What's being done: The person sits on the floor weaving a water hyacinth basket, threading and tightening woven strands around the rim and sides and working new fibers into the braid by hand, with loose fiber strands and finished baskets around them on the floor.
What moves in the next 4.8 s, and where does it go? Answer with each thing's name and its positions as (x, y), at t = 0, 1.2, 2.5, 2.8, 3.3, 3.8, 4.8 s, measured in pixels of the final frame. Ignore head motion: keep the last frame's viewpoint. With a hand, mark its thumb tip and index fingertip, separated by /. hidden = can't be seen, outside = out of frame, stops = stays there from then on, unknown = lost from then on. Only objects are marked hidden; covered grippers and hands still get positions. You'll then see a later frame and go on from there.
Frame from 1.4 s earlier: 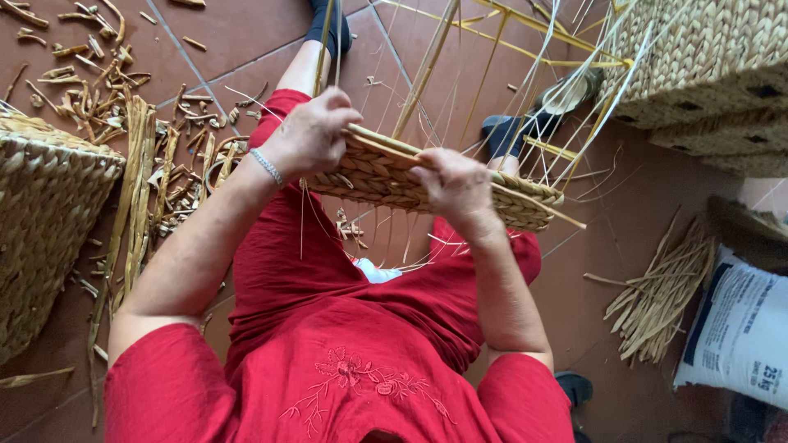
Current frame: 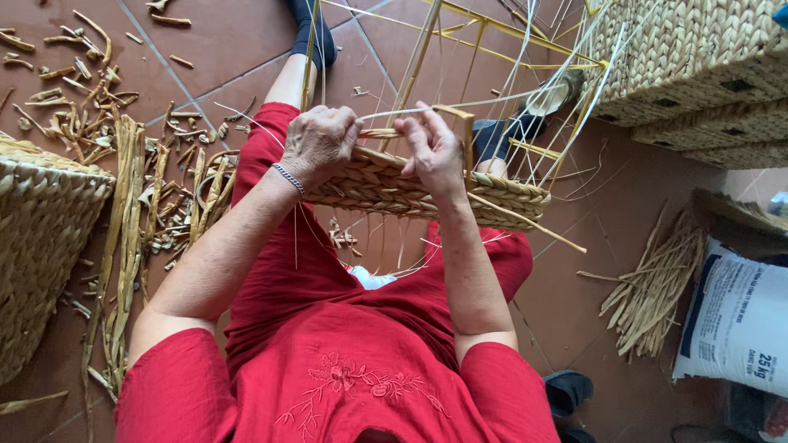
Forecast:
left hand: (361, 122)/(349, 126) (346, 124)/(338, 99) (340, 127)/(333, 89) (345, 134)/(353, 124) (347, 125)/(345, 112) (354, 131)/(353, 124) (354, 126)/(350, 97)
right hand: (406, 125)/(414, 100) (383, 138)/(389, 128) (412, 172)/(420, 175) (418, 207)/(429, 196) (401, 130)/(405, 115) (355, 130)/(353, 118) (382, 170)/(394, 159)

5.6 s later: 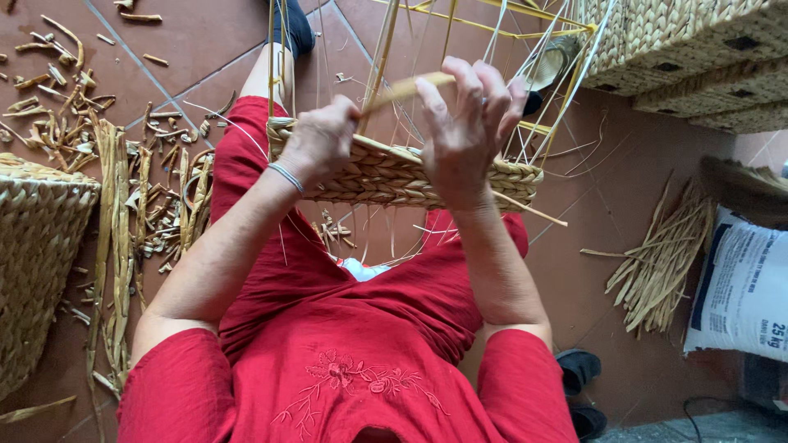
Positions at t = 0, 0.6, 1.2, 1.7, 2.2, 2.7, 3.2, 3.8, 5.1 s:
left hand: (352, 127)/(352, 116) (337, 105)/(327, 94) (371, 131)/(365, 129) (355, 135)/(359, 126) (371, 134)/(356, 121) (346, 131)/(348, 125) (348, 119)/(344, 109) (364, 123)/(367, 120) (367, 135)/(366, 129)
right hand: (433, 116)/(422, 103) (360, 88)/(362, 78) (463, 58)/(474, 57) (539, 138)/(525, 145) (612, 174)/(641, 173) (364, 135)/(375, 128) (369, 142)/(388, 146) (407, 178)/(416, 171) (387, 139)/(415, 134)

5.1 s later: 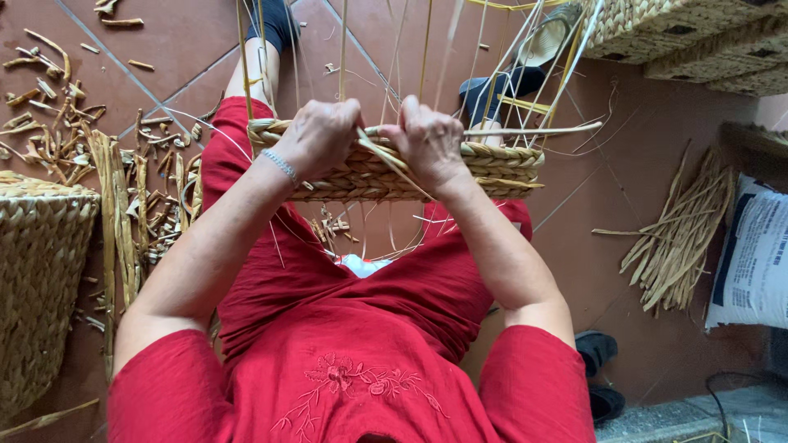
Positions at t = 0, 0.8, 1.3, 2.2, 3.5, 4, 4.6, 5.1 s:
partly woven basket on yellow wire frame: (394, 162) (384, 152) (395, 146) (385, 156) (398, 162) (395, 164) (392, 161) (391, 157)
long dried water hyacinth strand: hidden hidden (190, 283) (279, 221) (264, 288) (330, 223) (397, 158) (395, 65)
left hand: (357, 127)/(356, 121) (160, 128)/(164, 127) (181, 211)/(182, 209) (267, 247)/(269, 236) (343, 146)/(342, 145) (345, 123)/(343, 114) (363, 126)/(372, 113) (365, 115)/(364, 113)
right hand: (378, 130)/(407, 123) (461, 161)/(464, 150) (433, 158)/(435, 148) (331, 177)/(314, 157) (369, 131)/(386, 131) (359, 133)/(374, 126) (413, 175)/(420, 164) (436, 91)/(438, 83)

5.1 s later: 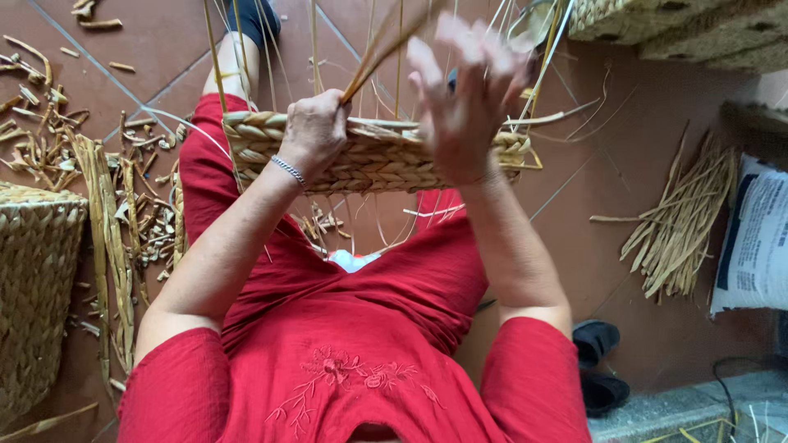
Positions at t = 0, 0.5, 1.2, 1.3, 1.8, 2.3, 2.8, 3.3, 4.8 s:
long dried water hyacinth strand: (376, 55) (374, 15) (427, 50) (426, 53) (416, 69) (404, 59) (407, 95) (439, 99) (431, 140)
left hand: (348, 108)/(347, 106) (342, 99)/(328, 82) (366, 104)/(360, 101) (361, 103)/(361, 93) (373, 80)/(377, 80) (291, 83)/(299, 82) (353, 119)/(342, 87) (358, 114)/(350, 113) (358, 108)/(361, 101)
right hand: (411, 79)/(412, 70) (363, 86)/(370, 67) (388, 113)/(378, 89) (391, 116)/(382, 92) (388, 120)/(377, 94) (381, 122)/(384, 113) (401, 117)/(394, 89) (372, 113)/(382, 110) (415, 170)/(429, 153)

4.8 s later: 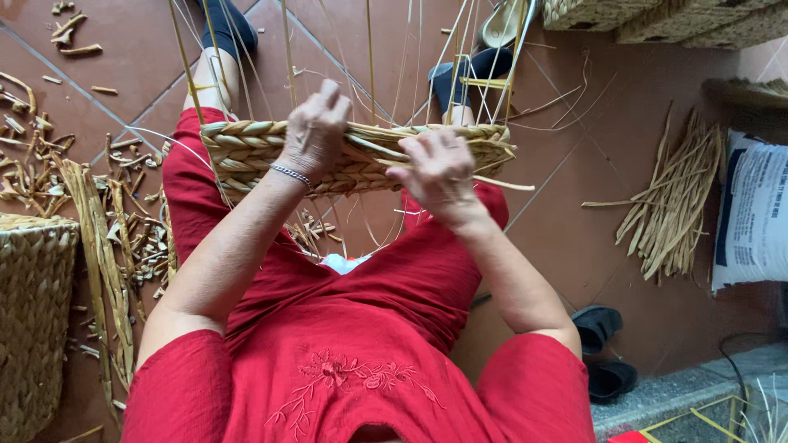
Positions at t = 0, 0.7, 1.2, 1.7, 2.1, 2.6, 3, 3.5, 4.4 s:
long dried water hyacinth strand: (412, 138) (460, 102) (505, 90) (400, 136) (378, 152) (396, 162) (403, 150) (376, 57) hidden
left hand: (338, 112)/(340, 105) (356, 139)/(366, 117) (374, 126)/(365, 101) (352, 128)/(351, 117) (351, 111)/(344, 104) (360, 109)/(365, 99) (339, 134)/(345, 122) (364, 108)/(357, 98) (287, 115)/(287, 91)
right hand: (399, 169)/(410, 150) (385, 103)/(386, 91) (447, 104)/(456, 97) (367, 129)/(381, 106) (361, 124)/(385, 121) (396, 175)/(416, 164) (433, 171)/(436, 167) (389, 79)/(379, 59) (401, 92)/(392, 100)

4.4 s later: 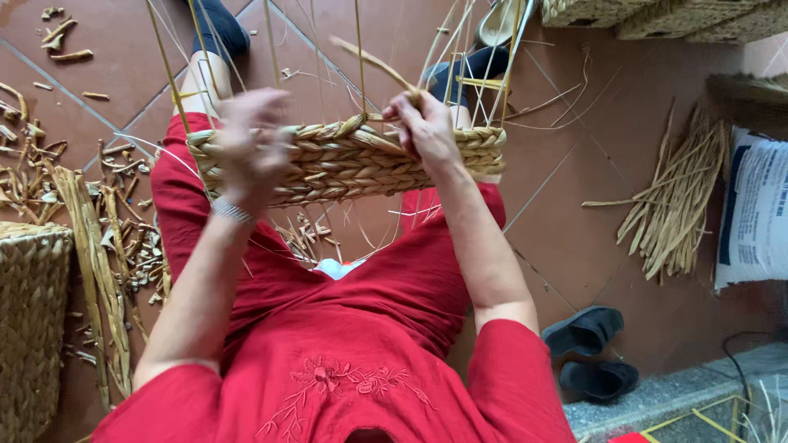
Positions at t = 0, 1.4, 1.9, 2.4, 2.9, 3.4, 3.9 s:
partly woven basket on yellow wire frame: (348, 158) (342, 155) (340, 156) (346, 151) (333, 147) stops
long dried water hyacinth strand: hidden hidden hidden hidden (161, 306) (132, 308) (338, 254)
left hand: (277, 120)/(277, 95) (173, 114)/(193, 125) (192, 82)/(200, 92) (93, 129)/(95, 125) (138, 230)/(120, 225) (153, 216)/(145, 204) (325, 204)/(327, 191)
right hand: (395, 94)/(386, 102) (490, 130)/(505, 114) (483, 177)/(502, 163) (519, 160)/(530, 150) (602, 109)/(627, 92) (369, 179)/(367, 159) (507, 178)/(482, 183)

